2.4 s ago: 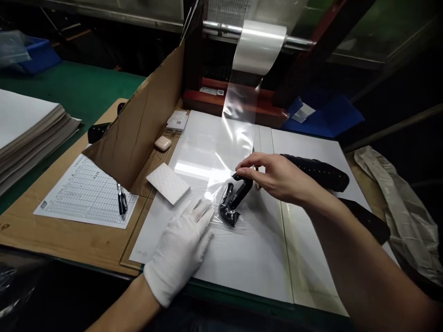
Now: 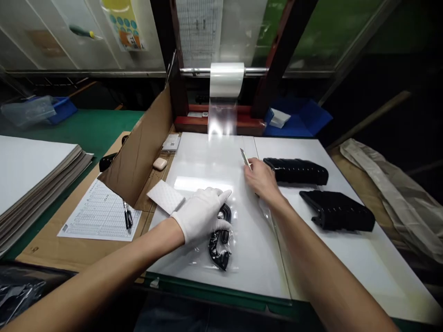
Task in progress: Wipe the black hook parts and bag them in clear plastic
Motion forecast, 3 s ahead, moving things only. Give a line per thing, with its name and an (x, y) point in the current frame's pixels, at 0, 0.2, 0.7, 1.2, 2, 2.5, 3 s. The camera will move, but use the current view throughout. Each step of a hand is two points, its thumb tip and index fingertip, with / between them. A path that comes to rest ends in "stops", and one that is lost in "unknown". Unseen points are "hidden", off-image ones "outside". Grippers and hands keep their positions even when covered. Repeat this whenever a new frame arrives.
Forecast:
clear plastic film: (221, 212) (217, 205) (217, 205) (216, 208) (219, 231) (222, 232) (216, 217)
silver utility knife: (247, 162) (247, 157) (248, 164) (236, 168) (240, 182) stops
left hand: (232, 223)/(229, 194) (217, 174)/(214, 148) (213, 179)/(212, 149) (214, 170)/(213, 158) (212, 220)/(221, 215) (216, 225)/(220, 225) (226, 256)/(228, 224)
right hand: (243, 162)/(245, 163) (250, 163)/(247, 159) (252, 162)/(245, 167) (229, 173)/(231, 178) (243, 235)/(234, 234) (246, 222)/(234, 212) (237, 219)/(223, 195)

